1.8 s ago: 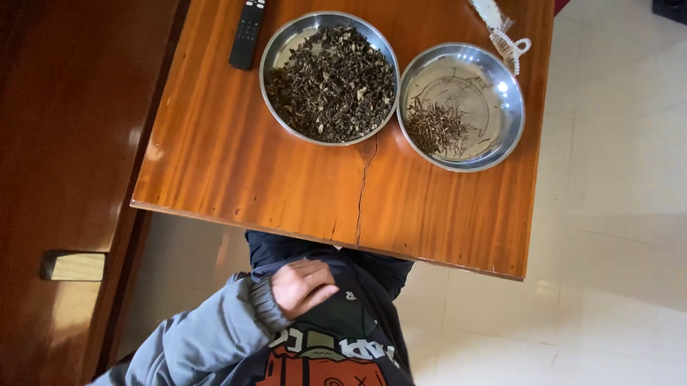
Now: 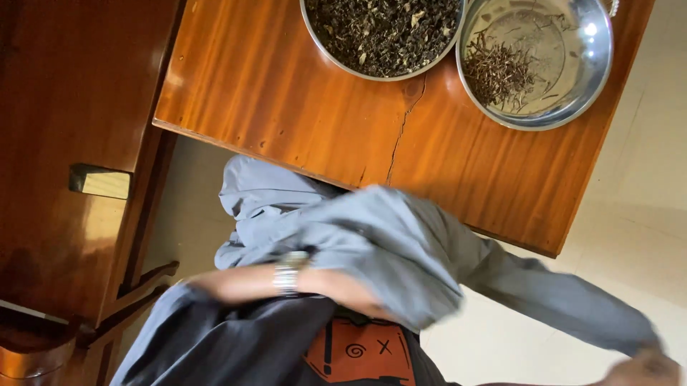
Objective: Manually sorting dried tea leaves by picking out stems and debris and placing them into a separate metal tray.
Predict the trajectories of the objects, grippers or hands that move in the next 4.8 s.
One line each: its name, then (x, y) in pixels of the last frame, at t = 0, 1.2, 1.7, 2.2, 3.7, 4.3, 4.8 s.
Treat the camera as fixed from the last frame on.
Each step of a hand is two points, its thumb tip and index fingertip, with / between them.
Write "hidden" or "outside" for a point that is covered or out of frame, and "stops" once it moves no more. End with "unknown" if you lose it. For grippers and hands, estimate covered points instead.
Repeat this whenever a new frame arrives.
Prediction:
grey jacket: (365, 247) (337, 229) (378, 245) (373, 178) (363, 162) stops
left hand: (432, 319)/(447, 312) (254, 237)/(256, 216) (257, 211)/(271, 204) (288, 169)/(320, 148) outside (398, 5)/outside (403, 13)/outside
right hand: (638, 342)/(647, 347) (425, 269)/(420, 254) (554, 297)/(550, 291) (542, 223)/(533, 223) outside outside outside

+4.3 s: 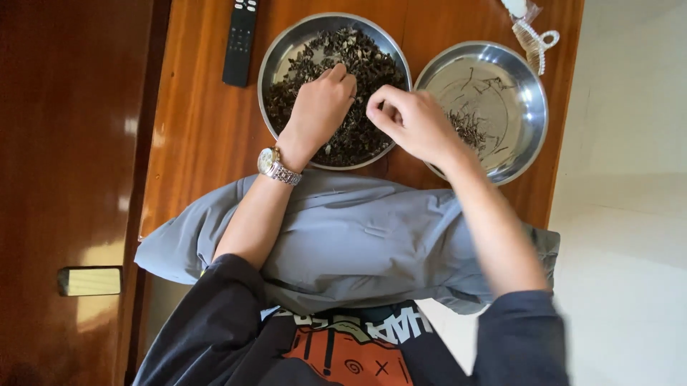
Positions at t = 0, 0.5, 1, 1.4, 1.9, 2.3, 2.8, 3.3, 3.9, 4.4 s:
left hand: (350, 101)/(345, 97) (356, 107)/(345, 98) (347, 99)/(345, 97) (364, 102)/(356, 97) (362, 93)/(357, 92) (379, 102)/(379, 97) (387, 112)/(383, 107) (384, 116)/(386, 111) (388, 167)/(390, 136) (383, 156)/(388, 137)
right hand: (369, 107)/(371, 112) (399, 87)/(391, 93) (394, 89)/(389, 95) (391, 92)/(387, 94) (392, 97)/(389, 100) (390, 99)/(390, 98) (386, 112)/(384, 116) (381, 112)/(385, 111) (413, 109)/(421, 107) (407, 106)/(414, 88)

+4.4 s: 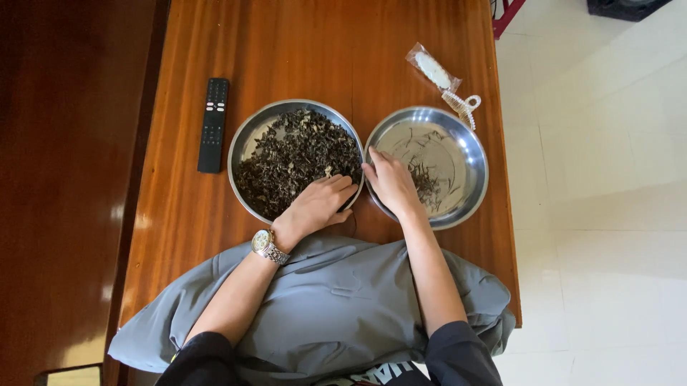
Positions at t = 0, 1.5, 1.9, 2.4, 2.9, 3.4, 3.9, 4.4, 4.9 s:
round metal tray of tea leaves: (296, 163) (293, 153) (294, 152) (294, 148) (293, 156) stops
left hand: (349, 212)/(350, 195) (344, 201)/(349, 187) (344, 199)/(351, 186) (344, 202)/(350, 190) (345, 205)/(348, 193) (345, 205)/(349, 190) (307, 152)/(298, 155) (314, 164)/(311, 160) (313, 158)/(315, 157)
right hand: (363, 166)/(368, 150) (355, 164)/(362, 144) (355, 168)/(360, 146) (355, 168)/(362, 146) (355, 169)/(362, 149) (354, 171)/(363, 151) (358, 156)/(361, 145) (355, 160)/(354, 150) (354, 162)/(352, 156)

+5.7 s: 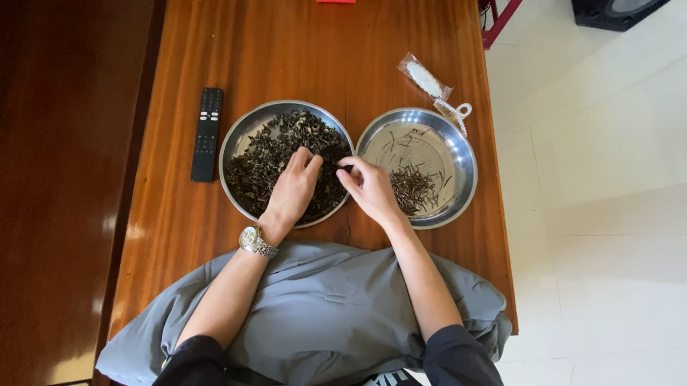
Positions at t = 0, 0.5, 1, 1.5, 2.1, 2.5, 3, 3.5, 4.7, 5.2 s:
handful of dried tea leaves: hidden hidden hidden hidden hidden (274, 155) (280, 154) (308, 166) (306, 166) (300, 165)
left hand: (314, 165)/(315, 171) (316, 166)/(313, 170) (332, 180)/(333, 178) (308, 194)/(275, 147) (285, 186)/(286, 156) (279, 145)/(279, 137) (265, 140)/(279, 136) (298, 152)/(312, 148) (300, 156)/(307, 148) (306, 158)/(311, 146)
right hand: (341, 173)/(338, 165) (340, 176)/(337, 167) (335, 178)/(332, 173) (374, 163)/(381, 176) (354, 166)/(365, 178) (357, 162)/(365, 176) (349, 168)/(355, 181) (328, 169)/(327, 164) (319, 160)/(318, 161) (320, 161)/(320, 162)

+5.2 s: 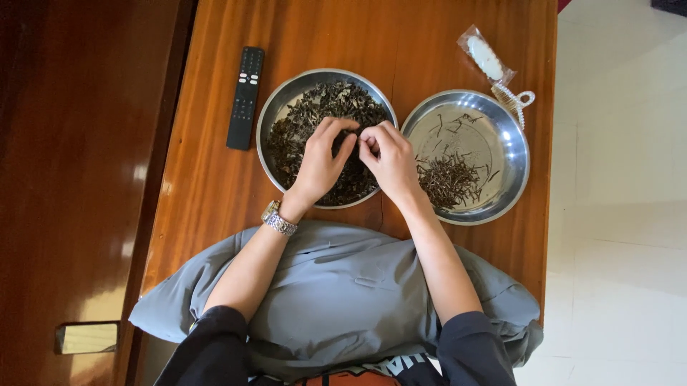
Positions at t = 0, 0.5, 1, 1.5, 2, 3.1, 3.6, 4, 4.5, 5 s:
left hand: (351, 135)/(357, 122) (356, 139)/(356, 141) (358, 140)/(357, 142) (333, 127)/(327, 132) (344, 152)/(339, 141) (342, 145)/(334, 146) (345, 140)/(341, 141) (343, 139)/(340, 141) (344, 139)/(334, 144) (323, 128)/(323, 131)
right hand: (363, 139)/(363, 141) (364, 143)/(364, 142) (365, 145)/(364, 146) (367, 144)/(371, 145) (357, 150)/(356, 142) (353, 152)/(357, 150) (355, 143)/(356, 134) (357, 142)/(357, 145) (401, 131)/(398, 141) (409, 128)/(416, 138)

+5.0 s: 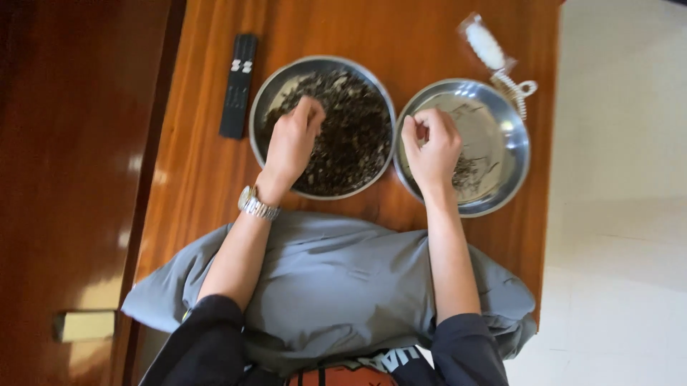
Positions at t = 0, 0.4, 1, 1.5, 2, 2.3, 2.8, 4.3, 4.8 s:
left hand: (320, 115)/(319, 119) (355, 135)/(355, 121) (376, 153)/(372, 143) (382, 152)/(379, 152) (360, 156)/(354, 148) (382, 169)/(376, 151) (368, 159)/(371, 152) (327, 145)/(338, 114) (329, 106)/(328, 103)
right hand: (408, 116)/(414, 127) (359, 139)/(360, 133) (378, 154)/(381, 151) (404, 150)/(405, 149) (398, 152)/(398, 152) (394, 153)/(394, 152) (394, 153)/(393, 152) (392, 157)/(391, 155) (389, 158)/(390, 155)

